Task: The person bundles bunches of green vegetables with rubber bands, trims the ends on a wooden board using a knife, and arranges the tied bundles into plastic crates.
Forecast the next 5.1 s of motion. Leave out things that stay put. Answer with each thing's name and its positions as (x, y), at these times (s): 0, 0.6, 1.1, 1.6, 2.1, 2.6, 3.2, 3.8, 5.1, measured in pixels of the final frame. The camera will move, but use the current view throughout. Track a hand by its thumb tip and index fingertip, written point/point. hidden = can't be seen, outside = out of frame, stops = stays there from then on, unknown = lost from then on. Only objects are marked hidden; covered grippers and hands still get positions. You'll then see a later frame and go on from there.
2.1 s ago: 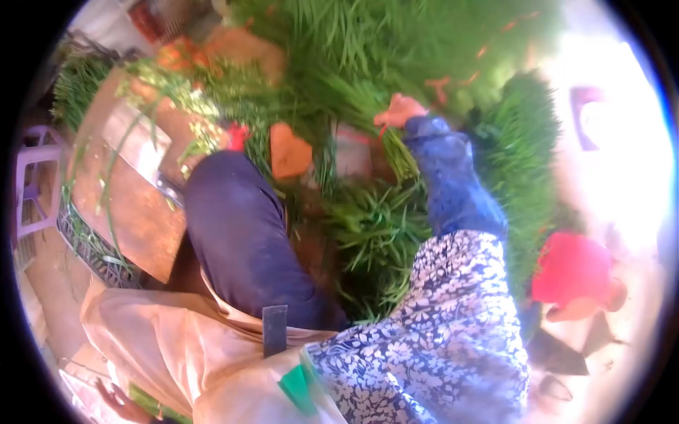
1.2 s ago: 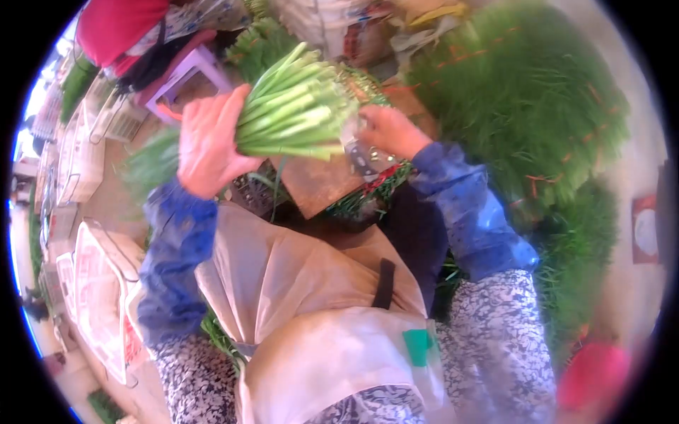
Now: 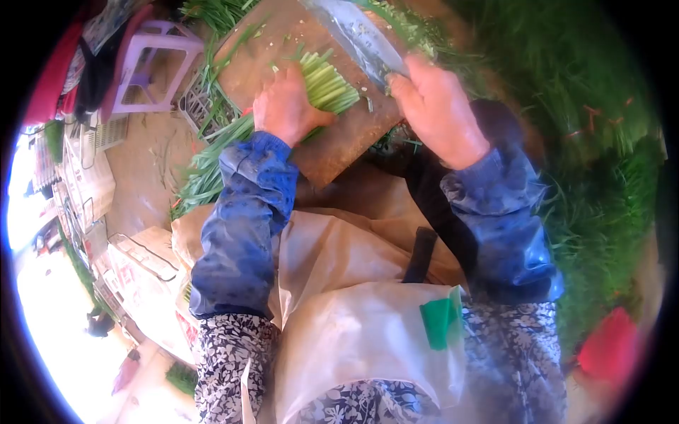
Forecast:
bundle of green chives tied with a red band: (278, 114) (265, 120) (256, 120) (280, 114) (277, 117) (266, 134) (281, 126) (103, 231) (245, 260)
metal cleaver with a dark handle: (366, 45) (346, 50) (323, 50) (363, 66) (338, 56) (355, 45) (323, 73) (304, 60) (307, 75)
left hand: (328, 116)/(298, 69) (328, 113)/(301, 80) (326, 116)/(300, 79) (330, 115)/(305, 70) (330, 116)/(302, 69) (284, 150)/(258, 82) (306, 135)/(286, 80) (69, 232)/(49, 158) (230, 281)/(199, 230)
right hand: (392, 77)/(405, 82) (364, 82)/(376, 83) (348, 85)/(355, 84) (384, 103)/(390, 103) (363, 90)/(370, 86) (375, 87)/(376, 69) (357, 107)/(365, 105) (358, 92)/(339, 69) (328, 279)/(317, 260)

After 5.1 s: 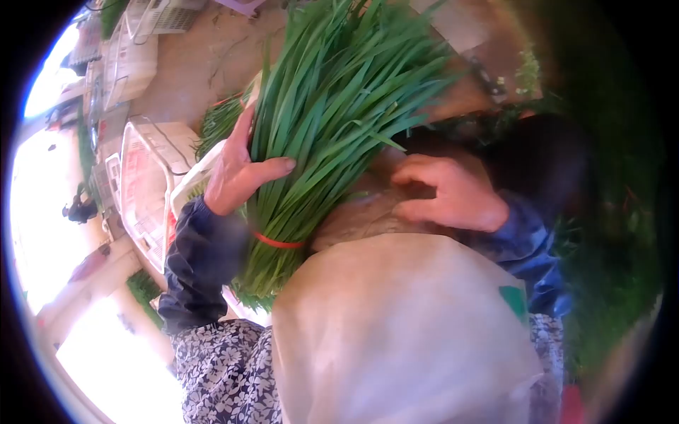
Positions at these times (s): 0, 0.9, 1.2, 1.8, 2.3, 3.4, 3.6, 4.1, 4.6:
bundle of green chives tied with a red band: (313, 148) (308, 157) (284, 174) (276, 162) (291, 141) (282, 129) (281, 135) (296, 126) (293, 124)
left hand: (287, 164)/(271, 99) (285, 155)/(274, 104) (250, 165)/(227, 112) (267, 205)/(233, 116) (275, 221)/(240, 132) (248, 129)/(214, 67) (243, 130)/(211, 72) (267, 144)/(231, 77) (251, 145)/(224, 83)
right hand: (401, 204)/(394, 181) (374, 201)/(390, 186) (337, 194)/(338, 184) (340, 238)/(311, 220) (454, 153)/(453, 128) (320, 203)/(291, 147) (323, 204)/(309, 144) (330, 204)/(324, 146) (346, 206)/(333, 151)

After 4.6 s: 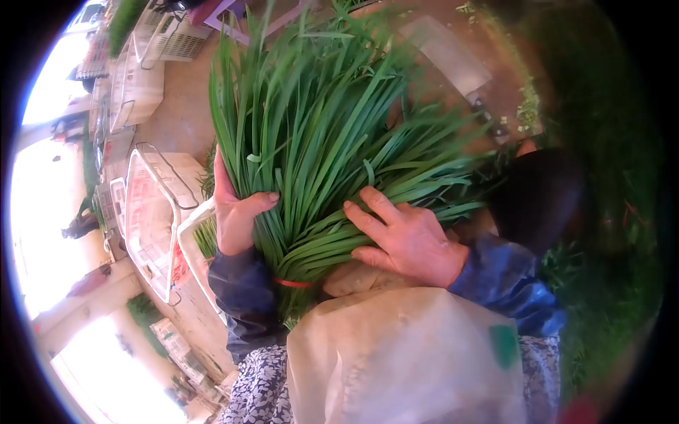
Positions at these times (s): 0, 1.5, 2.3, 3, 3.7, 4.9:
bundle of green chives tied with a red band: (313, 180) (299, 193) (304, 201) (322, 212) (343, 200) (334, 193)
left hand: (273, 201)/(242, 132) (264, 204)/(210, 141) (272, 206)/(223, 138) (302, 289)/(264, 212) (299, 268)/(271, 190) (293, 265)/(271, 204)
right hand: (363, 257)/(351, 207) (339, 231)/(327, 180) (354, 251)/(340, 197) (367, 233)/(345, 194) (395, 212)/(369, 195) (351, 244)/(336, 229)

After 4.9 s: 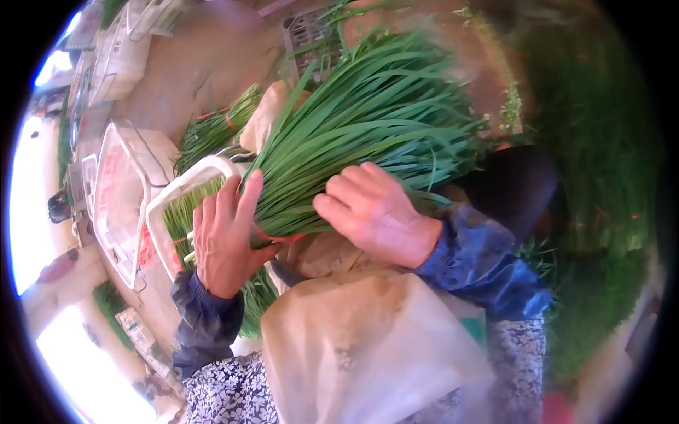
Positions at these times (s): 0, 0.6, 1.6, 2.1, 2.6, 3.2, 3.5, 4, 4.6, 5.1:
bundle of green chives tied with a red band: (324, 164) (312, 183) (306, 201) (291, 223) (274, 229) (298, 209) (330, 203) (350, 192) (327, 228) (375, 186)
single long chive leaf: hidden hidden (293, 96) (146, 199) (103, 219) (145, 188) (323, 143) hidden hidden hidden
left hand: (272, 241)/(258, 170) (268, 255)/(273, 184) (281, 256)/(258, 182) (264, 228)/(253, 199) (262, 219)/(251, 210) (181, 195)/(184, 166) (280, 268)/(238, 142) (302, 262)/(288, 196) (281, 288)/(263, 228) (341, 187)/(332, 131)
right hand: (338, 218)/(324, 200) (338, 176)/(329, 156) (283, 93)/(289, 93) (158, 197)/(182, 193) (158, 200)/(181, 189) (299, 199)/(293, 192) (300, 253)/(296, 241) (300, 267)/(301, 257) (498, 165)/(484, 133) (347, 263)/(337, 242)

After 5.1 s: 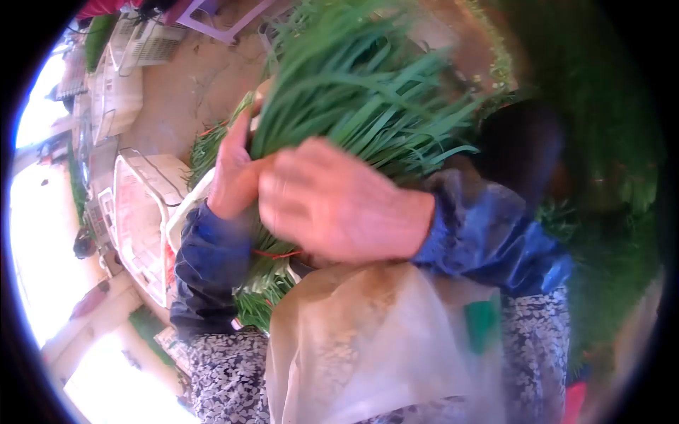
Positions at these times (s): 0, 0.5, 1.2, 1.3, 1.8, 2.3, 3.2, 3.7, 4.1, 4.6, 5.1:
bundle of green chives tied with a red band: (324, 143) (279, 145) (273, 146) (278, 156) (305, 160) (283, 153) (288, 195) (283, 201) (252, 196) (249, 201) (227, 215)
left hand: (288, 153)/(276, 104) (243, 138)/(235, 100) (222, 144)/(216, 111) (229, 148)/(220, 114) (285, 158)/(240, 87) (256, 156)/(214, 98) (268, 251)/(223, 170) (223, 262)/(142, 210) (212, 245)/(164, 218) (216, 263)/(206, 237) (180, 266)/(182, 212)
right hand: (310, 233)/(285, 209) (324, 210)/(301, 158) (338, 212)/(318, 158) (341, 217)/(321, 164) (341, 215)/(324, 164) (319, 204)/(305, 145) (435, 137)/(404, 71) (302, 215)/(243, 189) (304, 209)/(214, 188) (283, 228)/(214, 176) (246, 244)/(221, 245)

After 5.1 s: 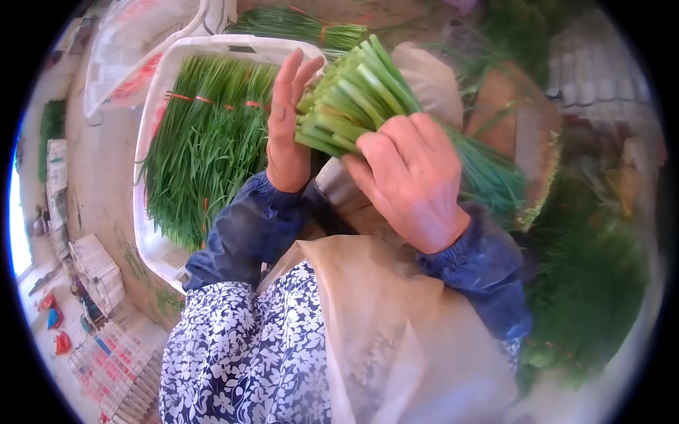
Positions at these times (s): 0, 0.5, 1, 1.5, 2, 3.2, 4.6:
bundle of green chives tied with a red band: (408, 132) (396, 119) (374, 123) (369, 126) (415, 138) (395, 137) (403, 111)
left hand: (267, 103)/(297, 51) (290, 83)/(327, 53) (320, 120)/(323, 62) (344, 127)/(319, 53) (310, 112)/(276, 51) (374, 156)/(373, 121) (316, 123)/(269, 69)
right hand: (366, 163)/(368, 146) (359, 135)/(363, 138) (347, 120)/(356, 114) (347, 96)/(352, 95) (499, 90)/(519, 56) (386, 129)/(403, 140) (377, 120)/(383, 107)

